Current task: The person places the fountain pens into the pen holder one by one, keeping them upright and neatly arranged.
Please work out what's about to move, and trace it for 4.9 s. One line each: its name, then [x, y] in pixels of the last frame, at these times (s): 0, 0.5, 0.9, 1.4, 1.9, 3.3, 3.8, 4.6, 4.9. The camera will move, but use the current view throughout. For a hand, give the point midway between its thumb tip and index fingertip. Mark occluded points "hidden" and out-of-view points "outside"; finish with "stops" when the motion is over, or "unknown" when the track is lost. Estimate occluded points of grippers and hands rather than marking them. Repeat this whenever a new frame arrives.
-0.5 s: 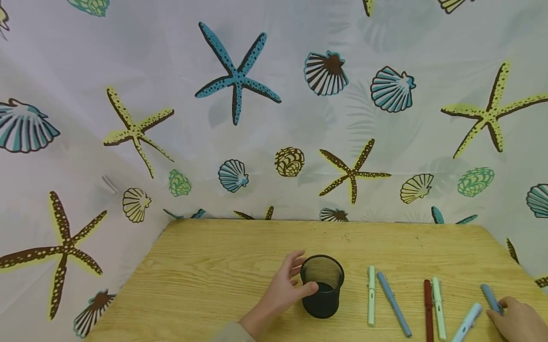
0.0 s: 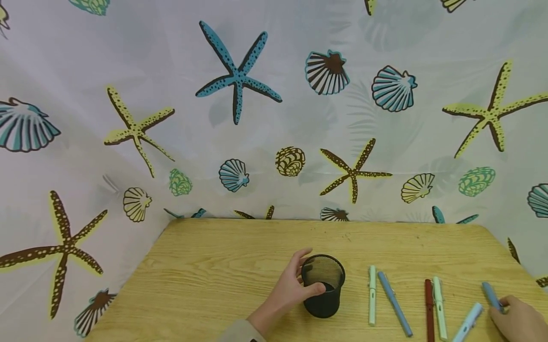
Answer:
dark blue fountain pen: hidden hidden [488, 292] [480, 284] [465, 275] [420, 262] [401, 256] [371, 252] [358, 249]

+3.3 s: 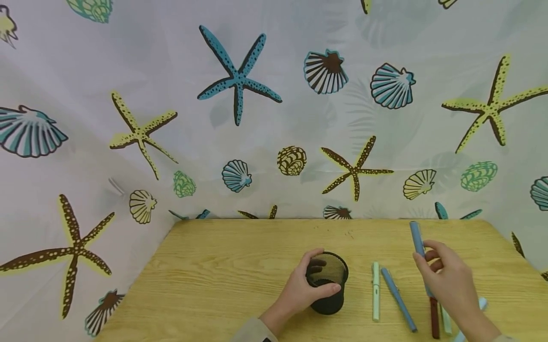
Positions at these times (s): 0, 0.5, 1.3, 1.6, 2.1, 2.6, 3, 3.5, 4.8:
dark blue fountain pen: [422, 257] [403, 252] [373, 248] [360, 246] [348, 239] [339, 245] [334, 246] [327, 272] [327, 273]
right hand: [388, 241] [371, 238] [346, 234] [335, 232] [324, 226] [315, 232] [311, 233] [313, 236] [337, 241]

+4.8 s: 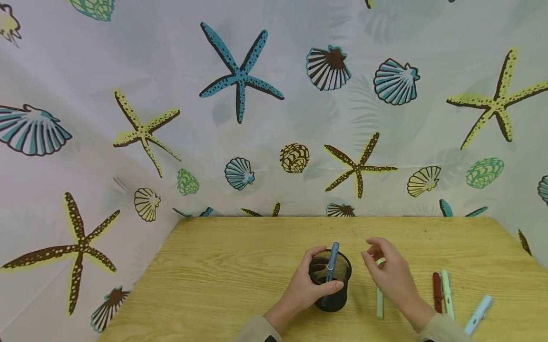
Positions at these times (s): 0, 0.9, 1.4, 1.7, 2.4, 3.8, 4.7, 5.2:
right hand: [340, 239] [365, 250] [381, 256] [387, 258] [410, 265] [440, 289] unknown

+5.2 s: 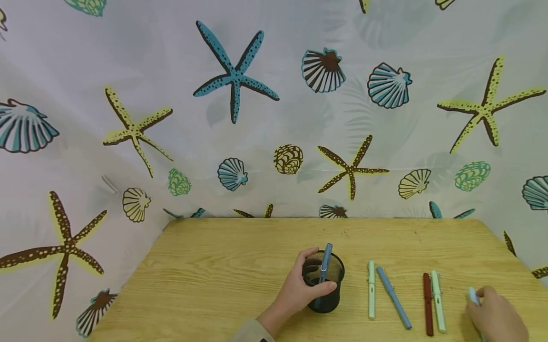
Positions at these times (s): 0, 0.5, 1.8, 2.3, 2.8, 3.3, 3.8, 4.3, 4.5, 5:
light blue fountain pen: hidden [477, 304] [450, 298] [434, 286] [414, 273] [394, 264] [377, 256] [358, 247] [353, 242] [342, 252]

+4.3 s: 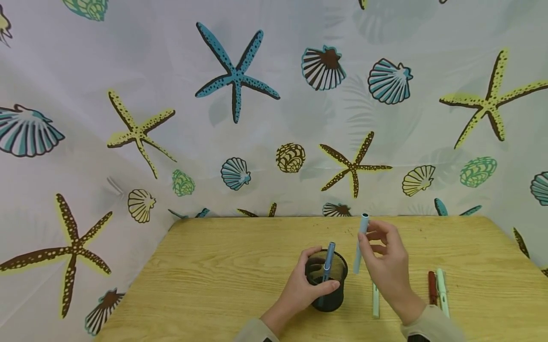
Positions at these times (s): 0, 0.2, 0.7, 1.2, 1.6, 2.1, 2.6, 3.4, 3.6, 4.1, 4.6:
light blue fountain pen: [360, 244] [355, 240] [344, 250] [341, 264] [331, 272] stops
right hand: [341, 224] [335, 221] [325, 230] [323, 240] [321, 246] [326, 246] [339, 244] [351, 250] [354, 251] [365, 249] [374, 249]

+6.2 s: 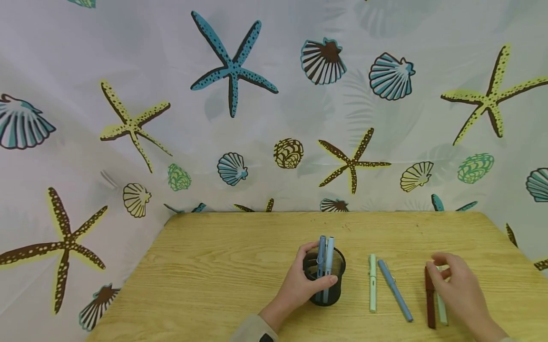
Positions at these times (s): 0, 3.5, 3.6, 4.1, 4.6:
mint green fountain pen: [441, 303] [446, 296] [446, 295] [440, 286] [430, 276]
right hand: [398, 250] [416, 267] [416, 266] [411, 254] [402, 245]

